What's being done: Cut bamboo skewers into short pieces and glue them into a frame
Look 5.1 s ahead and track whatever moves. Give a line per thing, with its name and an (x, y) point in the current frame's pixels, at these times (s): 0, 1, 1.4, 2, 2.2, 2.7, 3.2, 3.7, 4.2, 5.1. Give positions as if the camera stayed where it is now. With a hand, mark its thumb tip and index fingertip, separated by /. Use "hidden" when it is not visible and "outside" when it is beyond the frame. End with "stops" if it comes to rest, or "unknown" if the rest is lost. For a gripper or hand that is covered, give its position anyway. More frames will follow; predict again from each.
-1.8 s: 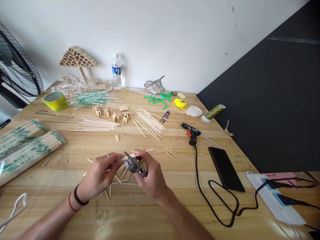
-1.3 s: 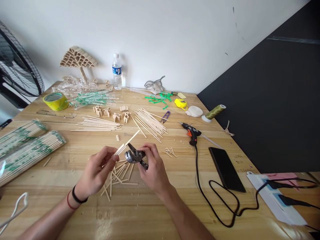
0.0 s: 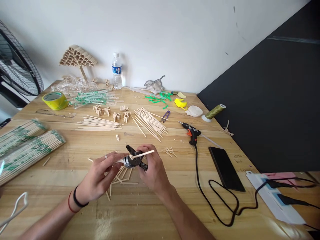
metal cutting shears: (134, 159) (131, 161) (131, 159) (133, 161) (132, 161) (132, 164) (133, 167) (133, 165) (132, 159) (132, 158)
small bunch of bamboo skewer pieces: (135, 156) (134, 157) (134, 156) (135, 157) (134, 157) (134, 159) (136, 162) (135, 160) (134, 157) (118, 147)
left hand: (118, 164)/(129, 157) (117, 164)/(129, 158) (118, 164)/(128, 158) (116, 165)/(130, 157) (117, 164)/(131, 157) (117, 165)/(129, 159) (117, 167)/(131, 162) (116, 165)/(130, 160) (117, 165)/(128, 163) (115, 149)/(117, 145)
right hand: (140, 161)/(135, 153) (138, 162)/(133, 153) (137, 162)/(133, 153) (137, 162)/(133, 153) (137, 162)/(133, 154) (138, 162)/(134, 153) (137, 163)/(134, 152) (139, 163)/(135, 154) (139, 163)/(136, 160) (136, 165)/(139, 169)

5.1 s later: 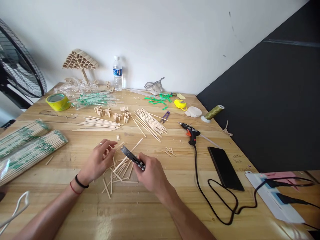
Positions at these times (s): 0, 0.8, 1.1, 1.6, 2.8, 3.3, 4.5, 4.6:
metal cutting shears: (132, 157) (131, 169) (131, 170) (131, 168) (135, 161) (143, 159) (157, 151) (159, 150)
small bunch of bamboo skewer pieces: (119, 146) (122, 145) (122, 145) (122, 145) (122, 145) (122, 145) (130, 151) (131, 150)
left hand: (116, 148)/(118, 144) (125, 166)/(131, 160) (126, 167)/(130, 161) (126, 165)/(130, 162) (122, 163)/(131, 169) (122, 162)/(128, 169) (119, 154)/(118, 157) (119, 154)/(119, 157)
right hand: (136, 163)/(139, 167) (130, 171)/(129, 169) (128, 172)/(127, 169) (128, 170)/(128, 169) (133, 163)/(131, 164) (135, 160)/(133, 164) (142, 152)/(139, 152) (142, 152)/(139, 151)

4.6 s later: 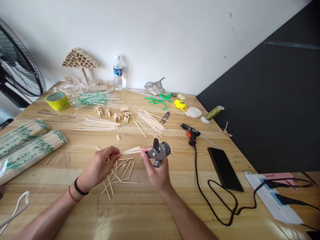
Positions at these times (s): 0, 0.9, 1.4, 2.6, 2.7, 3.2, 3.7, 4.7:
metal cutting shears: (159, 151) (153, 154) (146, 154) (153, 153) (152, 154) (150, 158) (146, 158) (144, 160)
left hand: (119, 155)/(119, 157) (124, 160)/(122, 165) (126, 160)/(117, 168) (125, 159)/(120, 166) (124, 160)/(120, 166) (125, 159)/(120, 166) (123, 156)/(119, 164) (123, 154)/(118, 163)
right hand: (143, 152)/(140, 152) (142, 153)/(142, 153) (135, 157)/(140, 157) (139, 155)/(140, 154) (139, 155)/(140, 155) (138, 156)/(138, 157) (137, 158)/(135, 150) (136, 159)/(133, 146)

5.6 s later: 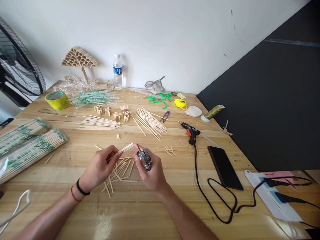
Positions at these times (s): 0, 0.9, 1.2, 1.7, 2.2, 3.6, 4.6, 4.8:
metal cutting shears: (145, 158) (144, 158) (143, 158) (141, 160) (141, 160) (139, 161) (135, 161) (135, 161)
right hand: (137, 158)/(132, 147) (136, 158)/(132, 149) (136, 159)/(132, 150) (135, 161)/(132, 145) (135, 161)/(132, 145) (134, 163)/(132, 145) (134, 165)/(131, 145) (134, 166)/(131, 144)

